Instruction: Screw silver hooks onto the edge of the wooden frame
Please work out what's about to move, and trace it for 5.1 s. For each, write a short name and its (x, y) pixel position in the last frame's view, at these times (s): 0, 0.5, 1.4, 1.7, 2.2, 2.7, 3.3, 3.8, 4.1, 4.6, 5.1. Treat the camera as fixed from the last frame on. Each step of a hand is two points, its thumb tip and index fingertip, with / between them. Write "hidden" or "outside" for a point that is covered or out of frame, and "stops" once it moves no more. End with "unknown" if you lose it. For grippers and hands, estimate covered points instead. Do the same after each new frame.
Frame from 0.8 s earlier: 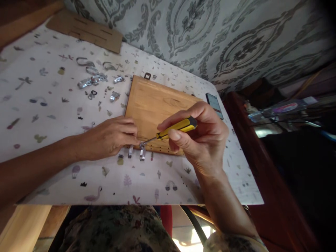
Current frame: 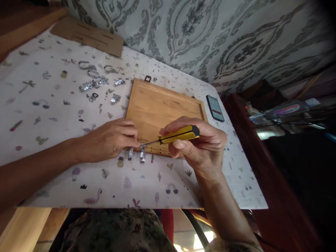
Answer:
yellow and black screwdriver: (175, 135) (175, 135) (177, 137) (182, 135) (179, 139) (174, 138) (172, 137) (172, 129) (190, 117) (231, 147) (235, 147)
left hand: (130, 138)/(139, 150) (130, 138)/(140, 150) (130, 138)/(138, 150) (130, 138)/(137, 151) (131, 139)/(138, 151) (131, 139)/(138, 149) (134, 139)/(144, 147) (132, 142)/(143, 147) (126, 146)/(142, 150) (131, 143)/(141, 147) (132, 145)/(141, 149)
right hand: (168, 143)/(166, 132) (166, 144)/(165, 126) (171, 140)/(170, 134) (179, 136)/(174, 134) (167, 143)/(170, 136) (164, 148)/(160, 137) (163, 151)/(159, 140) (167, 139)/(161, 140) (194, 119)/(171, 125) (240, 142)/(221, 149) (240, 143)/(221, 146)

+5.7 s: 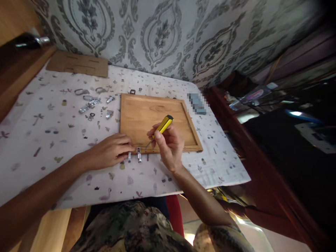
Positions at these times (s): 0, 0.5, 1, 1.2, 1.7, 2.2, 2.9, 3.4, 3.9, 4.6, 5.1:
yellow and black screwdriver: (160, 130) (156, 132) (154, 138) (152, 134) (150, 140) (147, 140) (154, 139) (154, 139) (149, 150) (148, 140) (151, 139)
right hand: (154, 132)/(152, 130) (149, 135)/(148, 133) (137, 143)/(146, 142) (140, 143)/(139, 131) (140, 146)/(144, 142) (140, 143)/(139, 138) (151, 137)/(152, 136) (150, 137)/(153, 136) (145, 152)/(144, 148) (143, 145)/(144, 137) (142, 140)/(148, 139)

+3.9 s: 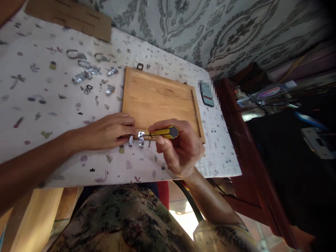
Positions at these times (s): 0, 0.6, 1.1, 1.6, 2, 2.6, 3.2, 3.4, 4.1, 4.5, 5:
yellow and black screwdriver: (162, 133) (162, 121) (164, 121) (166, 122) (164, 125) (174, 125) (169, 123) (163, 122) (171, 116) (176, 132) (186, 136)
right hand: (155, 136)/(155, 130) (155, 126)/(156, 117) (152, 120)/(159, 121) (155, 122)/(160, 123) (160, 129)/(158, 116) (165, 124)/(170, 119) (165, 120)/(168, 119) (148, 120)/(160, 124) (148, 127)/(157, 126) (144, 135)/(138, 133) (142, 137)/(138, 132)

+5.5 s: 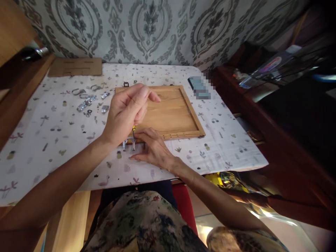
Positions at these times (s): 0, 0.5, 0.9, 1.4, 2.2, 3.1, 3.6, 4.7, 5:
yellow and black screwdriver: (133, 125) (133, 125) (135, 125) (138, 126) (135, 125) (137, 127) (141, 123) (140, 129) (144, 131)
left hand: (154, 85)/(158, 104) (156, 84)/(160, 103) (148, 84)/(153, 94) (158, 94)/(161, 101) (148, 95)/(153, 98) (152, 103)/(155, 101) (159, 94)/(154, 100) (153, 94)/(148, 105) (162, 101)/(156, 112)
right hand: (129, 160)/(131, 136) (129, 153)/(131, 139) stops

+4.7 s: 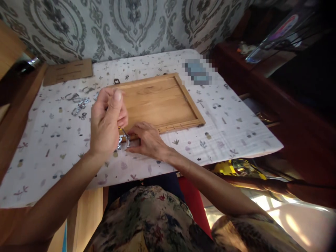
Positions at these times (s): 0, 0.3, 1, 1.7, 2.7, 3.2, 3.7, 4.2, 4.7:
yellow and black screwdriver: (120, 127) (123, 128) (117, 122) (116, 118) (105, 118) (111, 119) (113, 115) (116, 117) (113, 120)
left hand: (124, 88)/(126, 101) (135, 95)/(134, 107) (125, 86)/(127, 101) (111, 80)/(128, 117) (91, 82)/(114, 111) (111, 85)/(121, 110) (114, 83)/(121, 98) (122, 86)/(125, 103) (116, 89)/(120, 108)

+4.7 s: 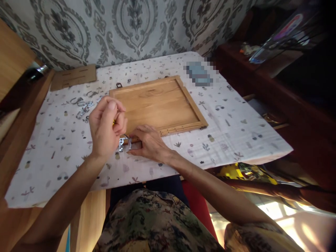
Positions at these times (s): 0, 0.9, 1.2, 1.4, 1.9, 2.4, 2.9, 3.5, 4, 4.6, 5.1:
yellow and black screwdriver: (114, 124) (114, 124) (115, 123) (116, 122) (118, 123) (123, 126) (121, 127) (121, 126) (113, 129) (107, 133) (110, 131)
left hand: (118, 95)/(122, 113) (120, 99)/(123, 115) (124, 100)/(126, 115) (127, 103)/(128, 115) (132, 109)/(137, 116) (134, 102)/(134, 115) (127, 101)/(128, 115) (126, 99)/(130, 118) (109, 98)/(115, 114) (110, 102)/(111, 120) (114, 102)/(115, 118)

